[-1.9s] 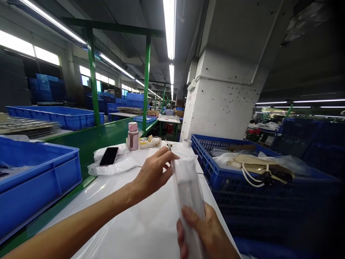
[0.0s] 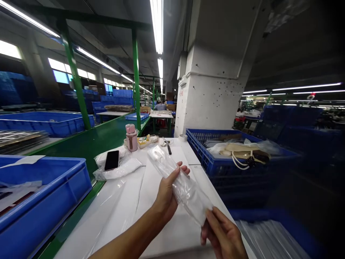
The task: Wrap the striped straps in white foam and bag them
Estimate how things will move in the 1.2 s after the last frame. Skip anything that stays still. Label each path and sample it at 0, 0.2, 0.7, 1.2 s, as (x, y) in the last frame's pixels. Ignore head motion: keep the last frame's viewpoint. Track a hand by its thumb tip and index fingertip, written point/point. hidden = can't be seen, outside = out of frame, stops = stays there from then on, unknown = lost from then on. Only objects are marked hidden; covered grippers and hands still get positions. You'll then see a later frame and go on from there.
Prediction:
foam-wrapped bundle in clear plastic bag: (181, 186) (183, 178) (210, 192) (202, 172)
left hand: (181, 170)/(181, 166) (199, 177)/(202, 175) (203, 154)/(207, 163) (208, 160)/(207, 153)
right hand: (206, 210)/(203, 219) (212, 202)/(212, 218) (211, 156)/(209, 159) (212, 159)/(211, 164)

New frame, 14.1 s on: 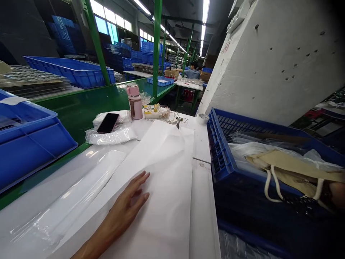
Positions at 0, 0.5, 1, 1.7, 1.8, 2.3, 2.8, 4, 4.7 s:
white foam sheet: (151, 169) (141, 179) (139, 177) stops
red snack packet: hidden (188, 223) (128, 213) (119, 215) (119, 215) (114, 215) (113, 224) (111, 219) (110, 227)
left hand: (147, 194)/(148, 176) (132, 194)/(141, 190) (118, 204)/(126, 207) (120, 227)/(123, 208) (118, 219)/(123, 208) (116, 210)/(122, 206) (115, 214)/(116, 220) (108, 210)/(109, 211) (103, 214)/(101, 222)

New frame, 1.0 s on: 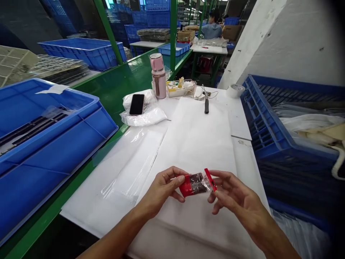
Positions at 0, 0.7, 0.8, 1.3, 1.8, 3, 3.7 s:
red snack packet: (197, 184) (188, 185) (188, 185) (183, 185) (184, 192) (183, 188) (189, 195)
left hand: (185, 176)/(189, 178) (194, 195)/(189, 180) (190, 189)/(187, 180) (186, 181)/(186, 178) (183, 184)/(183, 189) (179, 181)/(179, 181) (179, 185)/(178, 191)
right hand: (217, 187)/(211, 173) (197, 186)/(198, 181) (195, 188)/(196, 181) (199, 193)/(198, 190) (194, 197)/(194, 192) (196, 196)/(199, 205) (200, 201)/(195, 209)

